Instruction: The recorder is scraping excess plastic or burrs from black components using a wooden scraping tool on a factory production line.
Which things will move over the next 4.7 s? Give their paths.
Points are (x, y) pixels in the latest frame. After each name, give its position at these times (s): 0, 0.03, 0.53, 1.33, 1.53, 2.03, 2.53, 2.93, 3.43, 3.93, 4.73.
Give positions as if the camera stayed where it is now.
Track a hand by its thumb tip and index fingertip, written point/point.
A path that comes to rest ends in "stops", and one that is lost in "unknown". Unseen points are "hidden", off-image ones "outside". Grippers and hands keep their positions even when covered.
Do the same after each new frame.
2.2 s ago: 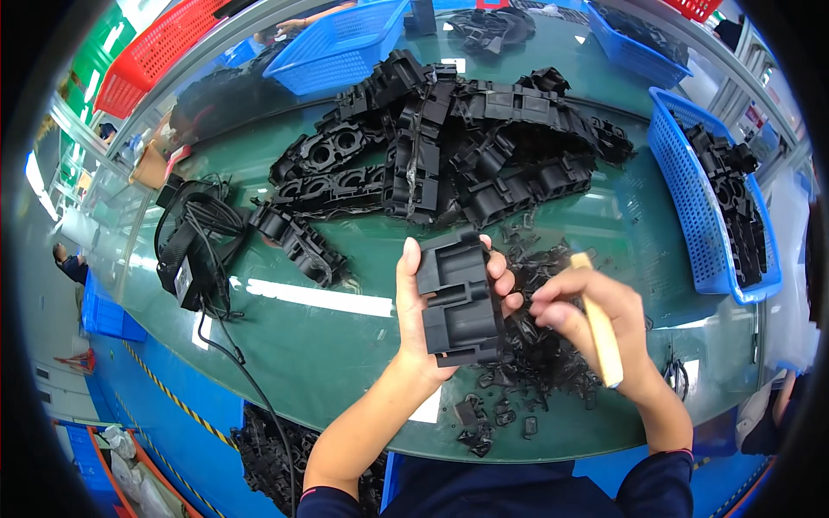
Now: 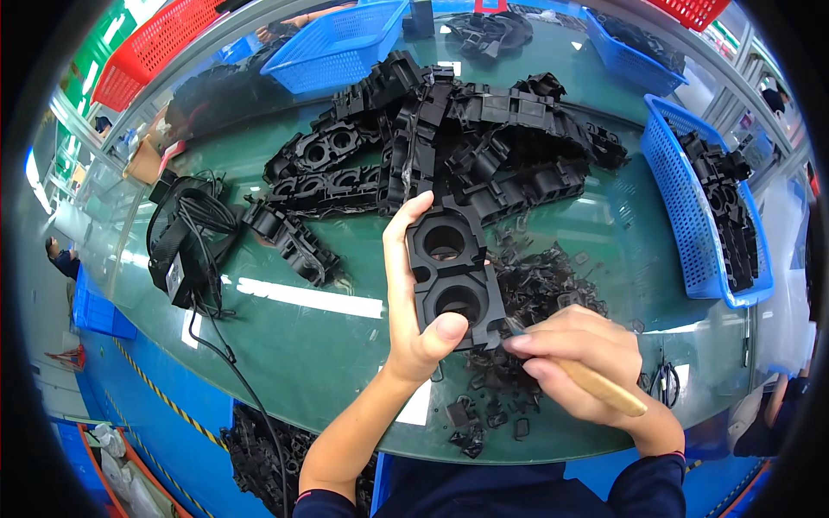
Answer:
black plastic component with two round holes: (452, 275) (452, 275) (456, 280) (466, 274) (488, 298) (486, 301) (495, 305) (490, 299) (489, 294) (466, 305) (478, 322)
wooden scraping tool: (583, 376) (580, 377) (566, 399) (620, 294) (626, 329) (573, 384) (567, 382) (547, 398) (557, 384) (621, 331) (563, 396)
left hand: (463, 320)/(423, 196) (464, 322)/(422, 195) (488, 325)/(412, 202) (454, 280)/(461, 208) (431, 275)/(500, 237) (429, 280)/(497, 240) (446, 295)/(496, 248) (428, 286)/(488, 245) (433, 271)/(493, 247) (377, 266)/(493, 251) (389, 305)/(488, 260)
right hand: (533, 354)/(529, 323) (529, 358)/(527, 325) (515, 371)/(519, 355) (579, 293)/(581, 293) (570, 318)/(578, 302) (519, 354)/(528, 341) (520, 349)/(530, 335) (516, 348)/(521, 338) (521, 335)/(528, 330) (564, 315)/(573, 298) (541, 331)/(551, 320)

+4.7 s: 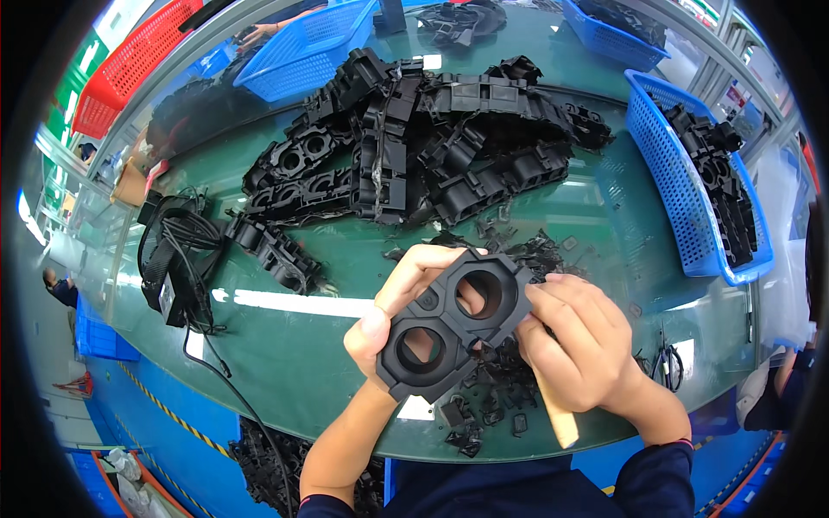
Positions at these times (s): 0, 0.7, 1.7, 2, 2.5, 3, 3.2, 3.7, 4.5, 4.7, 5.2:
black plastic component with two round holes: (453, 324) (439, 328) (450, 304) (451, 300) (462, 290) (444, 260) (445, 264) (452, 269) (460, 270) (476, 268) (499, 244)
wooden scraping tool: (552, 395) (637, 298) (605, 314) (578, 331) (591, 308) (603, 304) (597, 314) (579, 324) (617, 279) (590, 297) (608, 263)
left hand: (356, 314)/(463, 256) (338, 272)/(465, 273) (382, 252)/(493, 265) (383, 246)/(503, 264) (352, 236)/(500, 237) (410, 261)/(493, 276) (397, 256)/(493, 277) (462, 287)/(479, 266) (397, 244)/(509, 268) (403, 242)/(519, 267) (479, 308)/(477, 246)
right hand: (525, 327)/(534, 316) (579, 263)/(551, 251) (541, 302)/(547, 286) (538, 317)/(534, 294) (544, 295)/(546, 288) (545, 284)/(530, 283) (538, 301)/(534, 295) (536, 305)/(536, 289) (570, 254)/(563, 247) (529, 304)/(533, 229) (562, 245)/(536, 225)

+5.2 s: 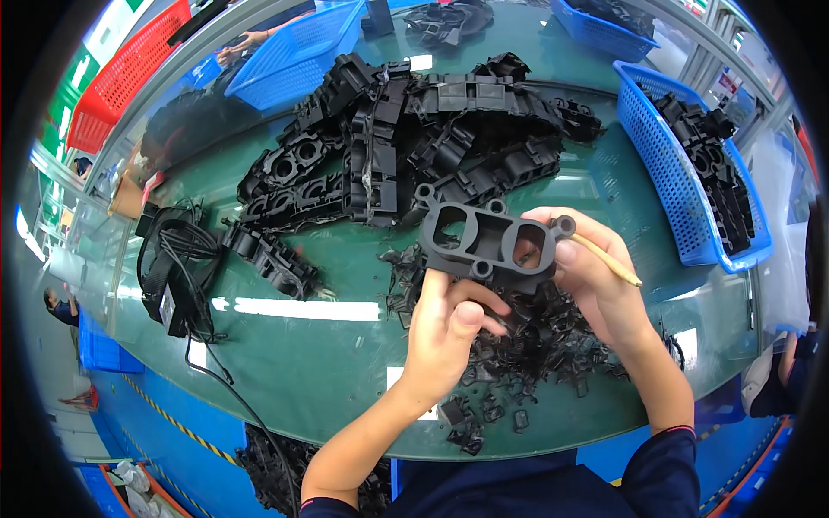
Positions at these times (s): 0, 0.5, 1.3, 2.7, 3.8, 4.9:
black plastic component with two round holes: (492, 241) (500, 243) (508, 291) (479, 261) stops
wooden scraping tool: (602, 256) (625, 256) (620, 236) (572, 364) (542, 374) (530, 379)
left hand: (472, 305)/(472, 244) (470, 287)/(423, 218) (453, 265)/(520, 260) (468, 298)/(477, 238) (475, 294)/(478, 250) (480, 302)/(476, 247)
right hand: (555, 240)/(529, 221) (572, 224)/(536, 251) (655, 191)/(553, 223) (515, 337)/(528, 324) (505, 325)/(523, 317) (501, 327)/(517, 321)

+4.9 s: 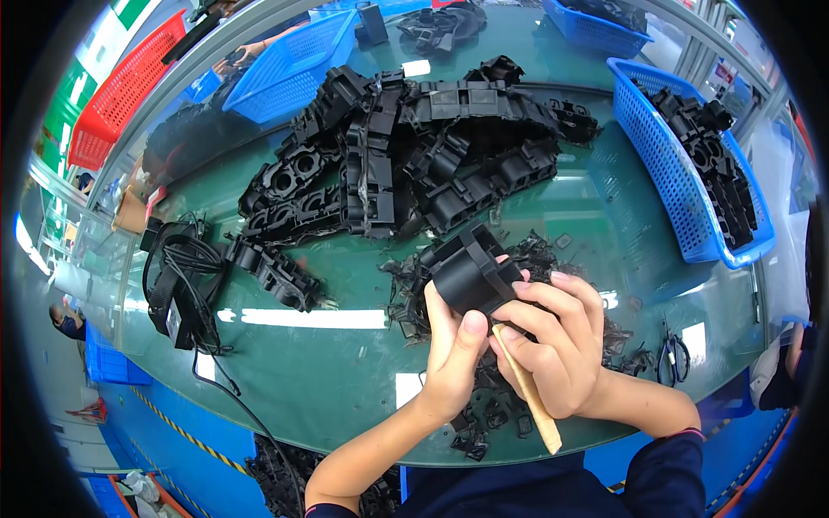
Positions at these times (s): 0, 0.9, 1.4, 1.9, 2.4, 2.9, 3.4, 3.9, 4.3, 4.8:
black plastic component with two round holes: (471, 273) (468, 302) (478, 305) (493, 296) (488, 270) (734, 129) (713, 119) stops
wooden scraping tool: (527, 386) (640, 282) (602, 302) (598, 307) (595, 289) (764, 170) (699, 207) (526, 138) (552, 112) (676, 125)
long strip of black molded components: (478, 104) (478, 104) (478, 104) (478, 104) (478, 104) (478, 104) (478, 104) (477, 105) (459, 99) (510, 79)
left hand: (474, 312)/(470, 256) (367, 284)/(492, 266) (428, 320)/(501, 273) (503, 322)/(460, 253) (488, 312)/(443, 245) (478, 299)/(467, 268) (502, 322)/(498, 282) (497, 295)/(489, 259) (478, 284)/(454, 241) (426, 257)/(371, 204)
right hand: (498, 335)/(512, 329) (595, 245)/(570, 231) (554, 261)/(534, 248) (532, 311)/(530, 244) (545, 259)/(546, 225) (756, 144)/(756, 142) (686, 182)/(679, 168) (499, 143)/(529, 92) (531, 121)/(536, 81) (635, 106)/(655, 77)

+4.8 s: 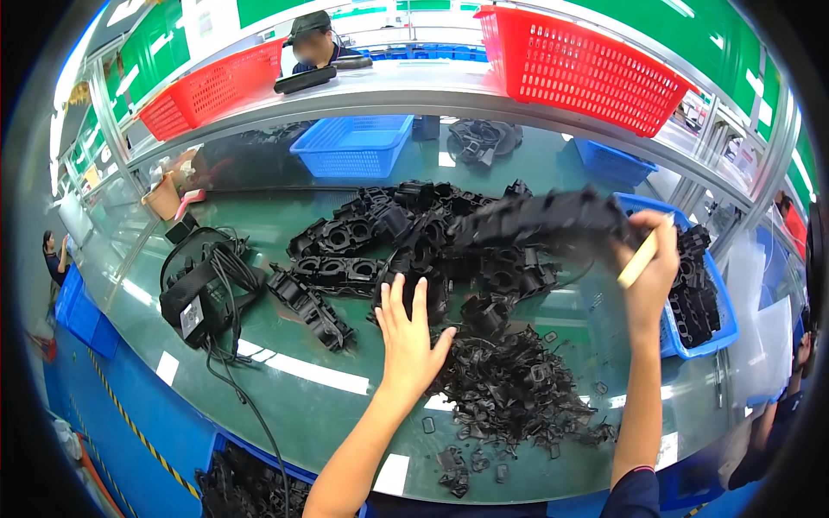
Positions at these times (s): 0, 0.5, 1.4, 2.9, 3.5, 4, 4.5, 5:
wooden scraping tool: (644, 255) (691, 298) (582, 361) (587, 382) (575, 395) (556, 406) (568, 400) (600, 380)
long strip of black molded components: (544, 219) (570, 283) (505, 392) (510, 378) (511, 380) (509, 383) (509, 371) (517, 377)
left hand: (450, 329)/(421, 279) (508, 350)/(471, 265) (508, 413)/(506, 371) (507, 403)/(509, 359) (508, 401)/(507, 358) (506, 404)/(506, 361) (505, 387)/(494, 350) (508, 402)/(507, 360)
right hand: (619, 242)/(636, 223) (646, 287)/(657, 269) (547, 384)/(558, 364) (552, 374)/(554, 371) (541, 384)/(547, 381) (531, 385)/(539, 381) (550, 379)/(558, 371) (571, 356)/(567, 335)

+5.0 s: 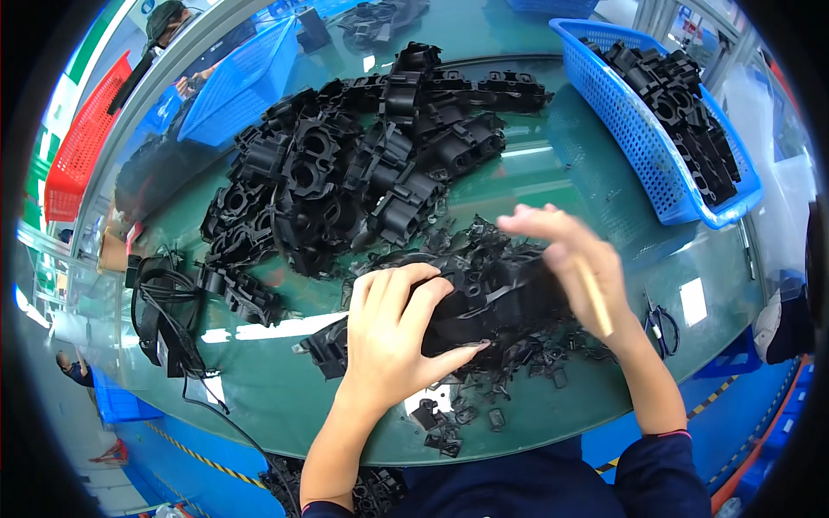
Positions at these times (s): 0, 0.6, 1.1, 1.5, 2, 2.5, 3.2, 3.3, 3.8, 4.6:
wooden scraping tool: (592, 291) (571, 302) (565, 311) (572, 299) (559, 313) (582, 281) (560, 300) (562, 305) (560, 300) (560, 353)
long strip of black molded components: (464, 308) (454, 314) (457, 325) (459, 318) (451, 311) (442, 321) (449, 322) (444, 320) (443, 349) (441, 347)
left hand: (468, 338)/(440, 288) (466, 330)/(432, 280) (478, 357)/(459, 287) (478, 342)/(452, 299) (465, 334)/(436, 289) (452, 341)/(428, 292) (457, 350)/(428, 298) (455, 349)/(425, 294) (451, 345)/(435, 309) (447, 335)/(422, 302)
right hand: (536, 261)/(522, 227) (526, 305)/(537, 283) (525, 324)/(529, 296) (513, 314)/(512, 272) (518, 326)/(516, 316) (534, 267)/(527, 269) (512, 324)/(517, 289) (519, 320)/(527, 296) (516, 324)/(524, 285) (501, 337)/(505, 332)

